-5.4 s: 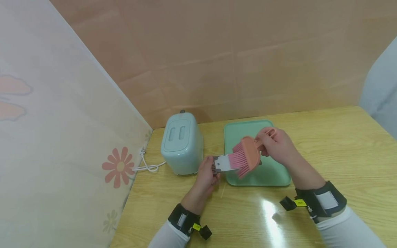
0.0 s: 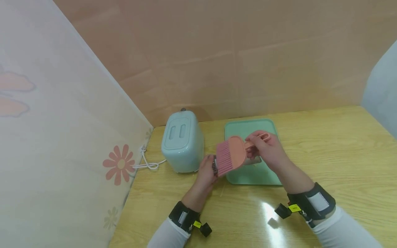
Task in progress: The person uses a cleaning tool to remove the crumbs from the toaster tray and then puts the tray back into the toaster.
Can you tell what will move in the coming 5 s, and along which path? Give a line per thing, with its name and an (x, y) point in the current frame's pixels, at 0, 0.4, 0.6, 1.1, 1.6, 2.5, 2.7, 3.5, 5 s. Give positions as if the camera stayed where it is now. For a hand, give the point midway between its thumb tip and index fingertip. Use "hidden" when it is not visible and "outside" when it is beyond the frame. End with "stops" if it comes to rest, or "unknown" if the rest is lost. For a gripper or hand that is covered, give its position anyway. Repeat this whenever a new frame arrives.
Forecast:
pink hand brush: hidden (235, 155) (235, 156) (237, 158) (240, 158) (252, 153) (255, 152) (262, 149) (265, 149)
metal toaster crumb tray: hidden (250, 162) (250, 163) (216, 167) (220, 165) (228, 161) (230, 160) stops

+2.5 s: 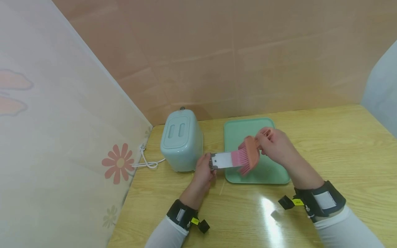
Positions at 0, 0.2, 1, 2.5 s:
pink hand brush: (251, 152) (254, 151) (261, 148) (264, 147)
right hand: (261, 138) (264, 137) (271, 135) (280, 134)

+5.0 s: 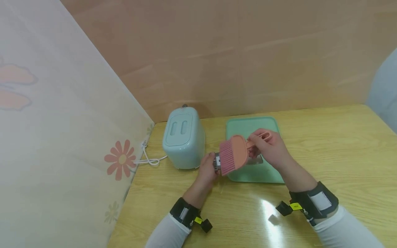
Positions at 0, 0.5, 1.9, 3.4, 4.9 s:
pink hand brush: hidden (240, 155) (238, 155) (254, 148) (263, 146)
metal toaster crumb tray: hidden (217, 161) (217, 164) (228, 155) (227, 153)

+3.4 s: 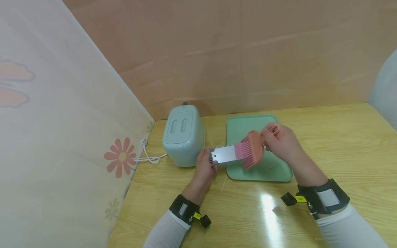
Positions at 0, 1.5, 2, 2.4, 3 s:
pink hand brush: (255, 146) (263, 145) (263, 146) (264, 146) (268, 145)
right hand: (267, 133) (280, 132) (282, 130) (283, 129) (288, 126)

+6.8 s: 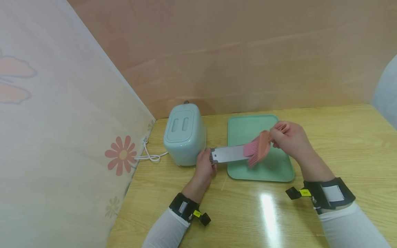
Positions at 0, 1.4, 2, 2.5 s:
right hand: (277, 134) (282, 132) (284, 130) (287, 129)

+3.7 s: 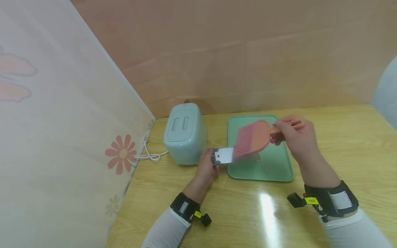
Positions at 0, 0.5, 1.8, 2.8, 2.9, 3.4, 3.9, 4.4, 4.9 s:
pink hand brush: (259, 135) (240, 149) (243, 154) (257, 146) (258, 145) (261, 145) (261, 146) stops
metal toaster crumb tray: (228, 155) (254, 158) (222, 159) (231, 154) (231, 153) stops
right hand: (280, 124) (256, 137) (255, 143) (270, 134) (272, 133) (276, 131) (279, 132) stops

